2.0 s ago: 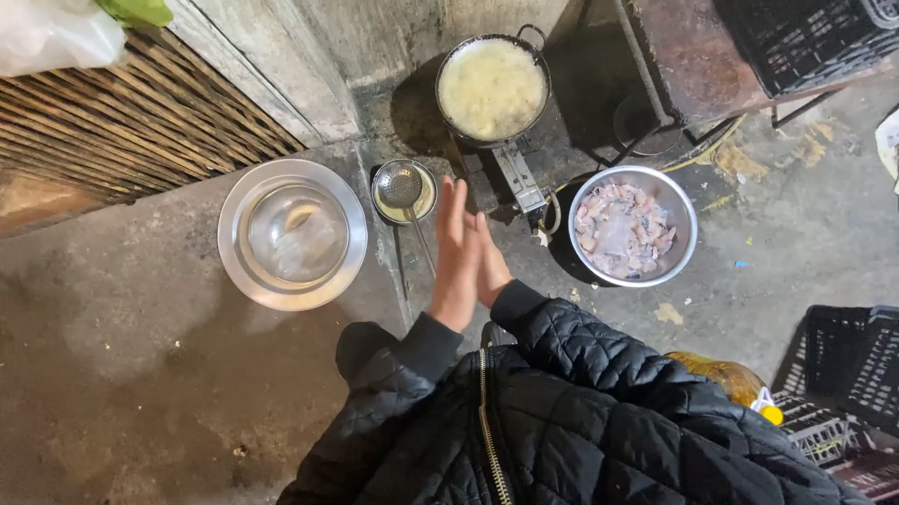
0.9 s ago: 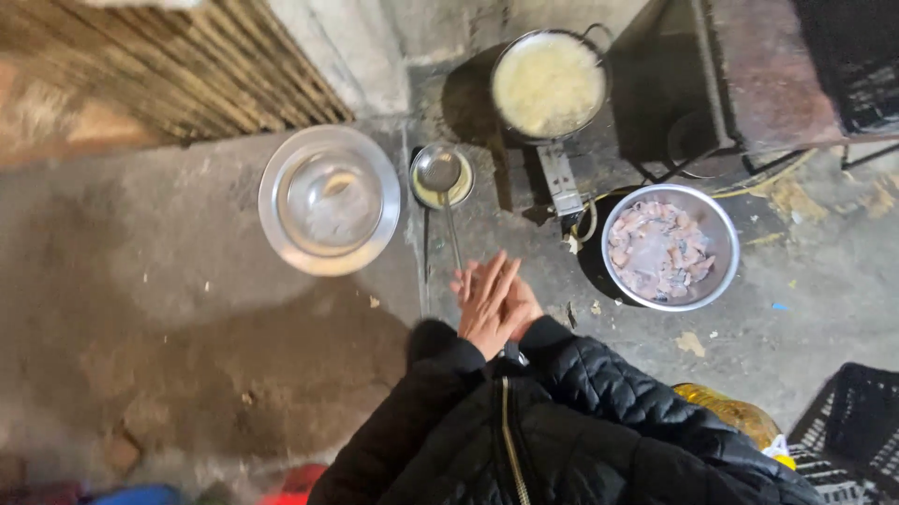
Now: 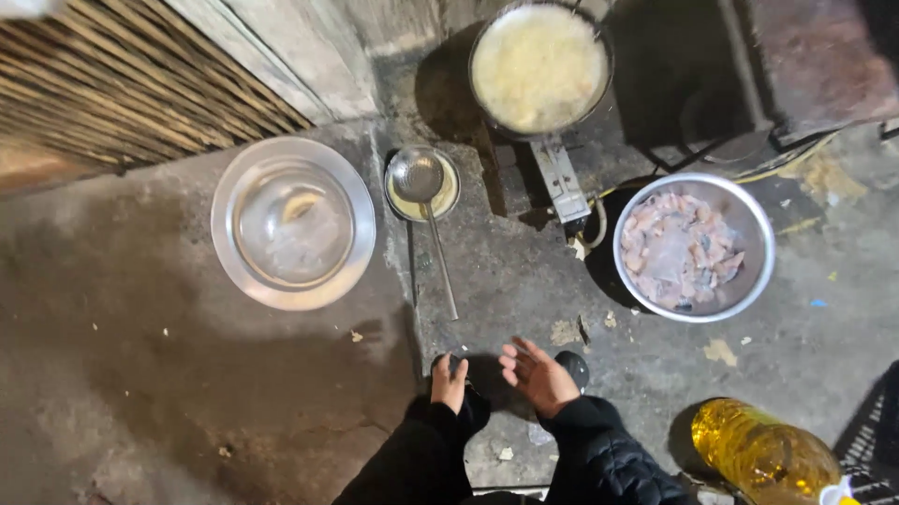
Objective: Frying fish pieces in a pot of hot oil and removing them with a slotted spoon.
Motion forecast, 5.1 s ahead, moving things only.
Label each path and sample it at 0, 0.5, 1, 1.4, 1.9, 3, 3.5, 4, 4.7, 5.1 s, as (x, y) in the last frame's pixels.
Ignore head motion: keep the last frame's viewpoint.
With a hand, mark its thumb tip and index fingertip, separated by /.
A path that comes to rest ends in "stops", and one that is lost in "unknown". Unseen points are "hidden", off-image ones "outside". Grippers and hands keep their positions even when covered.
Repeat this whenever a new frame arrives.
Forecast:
long metal slotted spoon: (431, 224) (431, 224) (440, 224) (438, 233) (440, 238) (471, 225) (486, 200) (484, 210) (480, 229) (485, 238)
clear plastic glove: (303, 244) (303, 244) (303, 244) (303, 244) (303, 244) (311, 236) (207, 284) (254, 288) (302, 295) (302, 295)
left hand: (467, 356)/(451, 345) (456, 313)/(431, 312) (467, 281)/(444, 288) (453, 286)/(452, 286) (480, 301)/(476, 291) (334, 241)/(321, 242) (245, 288)/(227, 290) (251, 283)/(255, 275) (501, 325)/(501, 312) (501, 305)/(496, 294)
right hand: (530, 343)/(512, 340) (577, 308)/(570, 306) (557, 275)/(555, 277) (522, 283)/(520, 281) (480, 297)/(479, 297) (512, 290)/(509, 290) (533, 270)/(526, 269) unknown

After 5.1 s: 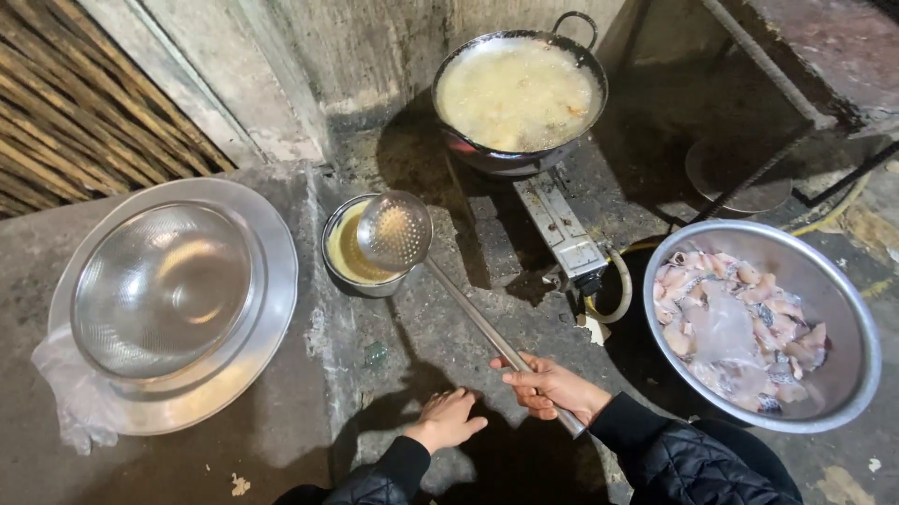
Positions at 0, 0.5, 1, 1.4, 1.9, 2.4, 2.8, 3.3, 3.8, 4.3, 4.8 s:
right hand: (506, 378)/(491, 367) (503, 372)/(489, 363) (497, 370)/(482, 362) (493, 367)/(479, 360) stops

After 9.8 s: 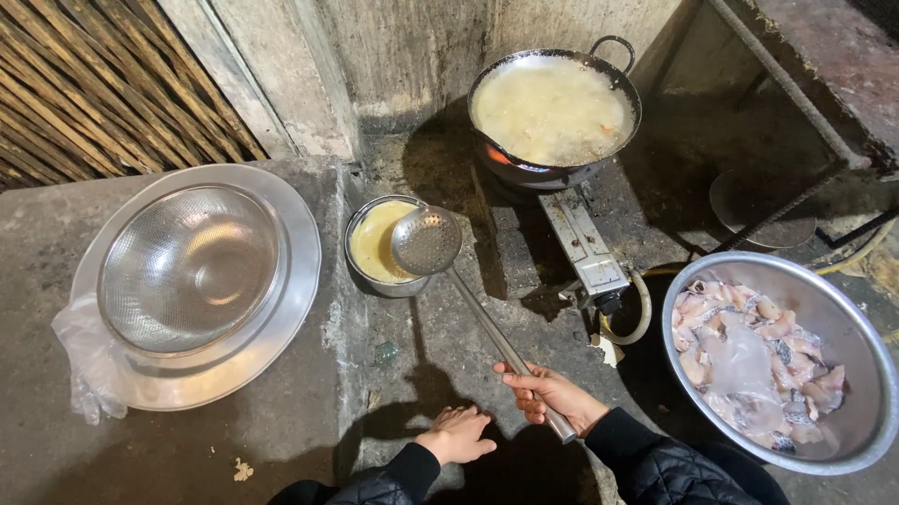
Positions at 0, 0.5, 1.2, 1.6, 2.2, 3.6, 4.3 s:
long metal slotted spoon: (469, 296) (469, 296) (469, 295) (469, 296) (469, 298) (689, 129) outside
left hand: (495, 442)/(486, 425) (496, 443)/(487, 425) (496, 442)/(488, 424) (496, 443)/(487, 425) (491, 415)/(480, 398) outside outside
right hand: (507, 378)/(494, 370) (507, 379)/(494, 370) (507, 379)/(494, 371) (505, 379)/(494, 370) (506, 379)/(494, 371) outside/(789, 364) outside

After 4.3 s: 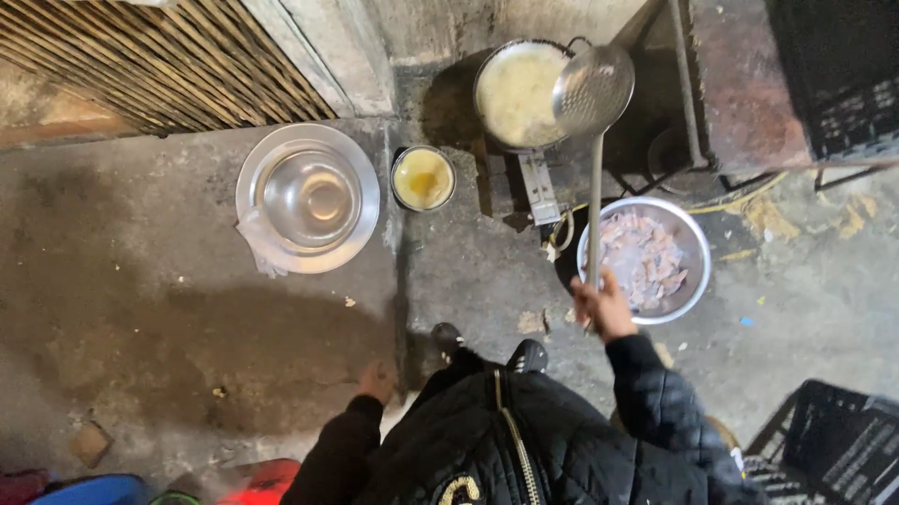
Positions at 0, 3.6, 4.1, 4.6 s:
long metal slotted spoon: (597, 168) (541, 136) (524, 142) (533, 144)
batch of golden fried fish pieces: (525, 101) (544, 100) (536, 104) (537, 106)
right hand: (577, 279)/(587, 273) (535, 192)/(536, 191) (523, 179)/(518, 179) (540, 189)/(541, 192)

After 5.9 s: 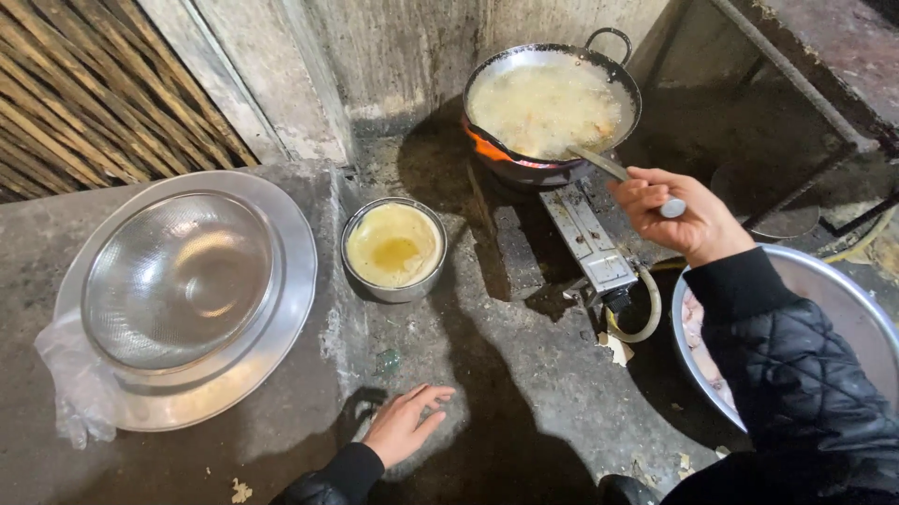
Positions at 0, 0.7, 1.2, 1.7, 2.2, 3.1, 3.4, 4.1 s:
right hand: (629, 174)/(612, 180) (620, 174)/(610, 176) (629, 176)/(615, 178) (636, 179)/(620, 180) (639, 182)/(627, 182) (638, 177)/(644, 188) (639, 175)/(645, 187) (628, 190)/(635, 187)

